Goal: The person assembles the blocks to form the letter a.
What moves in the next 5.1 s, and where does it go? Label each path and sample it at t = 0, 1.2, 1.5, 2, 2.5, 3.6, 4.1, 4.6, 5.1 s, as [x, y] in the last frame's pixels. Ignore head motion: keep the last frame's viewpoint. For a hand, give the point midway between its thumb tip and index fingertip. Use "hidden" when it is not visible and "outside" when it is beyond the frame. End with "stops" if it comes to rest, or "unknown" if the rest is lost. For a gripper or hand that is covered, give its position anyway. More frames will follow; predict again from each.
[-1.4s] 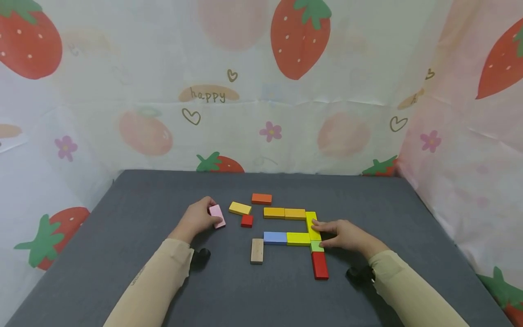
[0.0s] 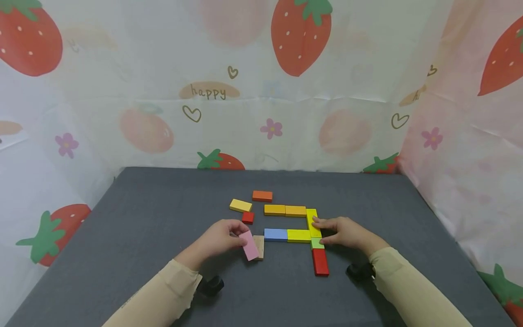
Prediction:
pink rectangular block: [248, 245] [259, 275] [260, 276] [261, 275] stops
left hand: [247, 233] [251, 263] [251, 265] [252, 266] [254, 264] [264, 265] [265, 265] [257, 242] [244, 207]

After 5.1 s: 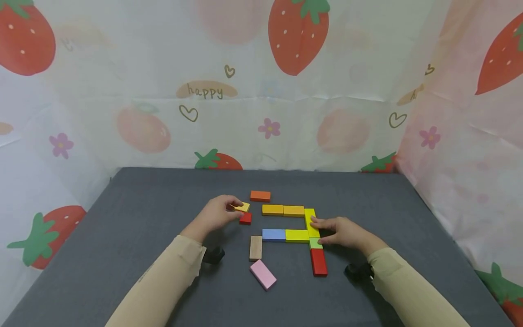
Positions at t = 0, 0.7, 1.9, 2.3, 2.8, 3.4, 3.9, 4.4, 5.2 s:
pale yellow rectangular block: [240, 206] [239, 206] [238, 211] [240, 210] [252, 209] [274, 236] [290, 262] [293, 279] [292, 284]
left hand: [242, 208] [237, 197] [235, 208] [235, 207] [249, 205] [272, 229] [287, 251] [290, 265] [290, 269]

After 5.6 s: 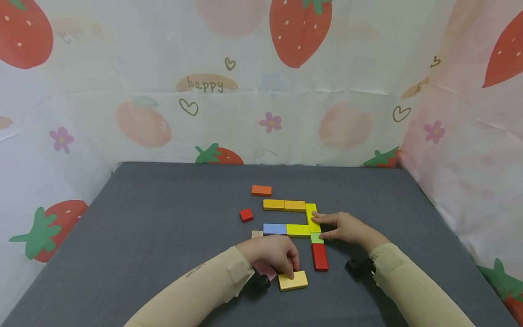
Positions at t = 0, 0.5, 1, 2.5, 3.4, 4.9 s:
small red square block: [246, 215] [246, 215] [246, 215] [246, 215] [247, 214] [262, 217]
left hand: [290, 266] [289, 267] [289, 267] [254, 210] [247, 211] [259, 211]

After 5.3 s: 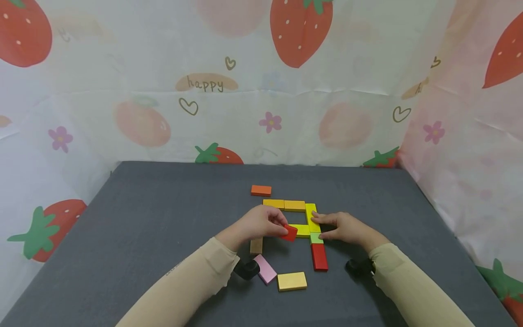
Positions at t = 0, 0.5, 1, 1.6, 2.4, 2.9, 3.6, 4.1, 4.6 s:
small red square block: [289, 233] [309, 260] [317, 273] [315, 279] stops
left hand: [283, 226] [303, 247] [307, 255] [308, 263] [306, 263] [306, 265] [281, 214] [252, 184] [252, 185]

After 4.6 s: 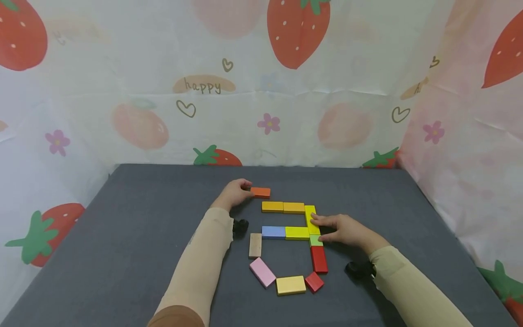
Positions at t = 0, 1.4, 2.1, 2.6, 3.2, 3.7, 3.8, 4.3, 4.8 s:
orange rectangular block: [260, 193] [259, 196] [263, 193] [282, 206] [318, 256] [339, 280] [341, 282] stops
left hand: [251, 186] [253, 193] [257, 190] [277, 203] [311, 246] [332, 267] [334, 269] stops

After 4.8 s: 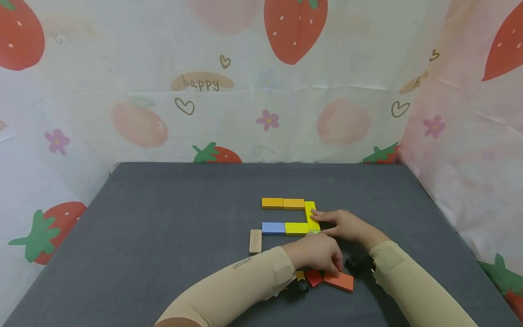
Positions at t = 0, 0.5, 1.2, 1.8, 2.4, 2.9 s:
left hand: [332, 268] [329, 273] [302, 241] [246, 244] [225, 246] [222, 234]

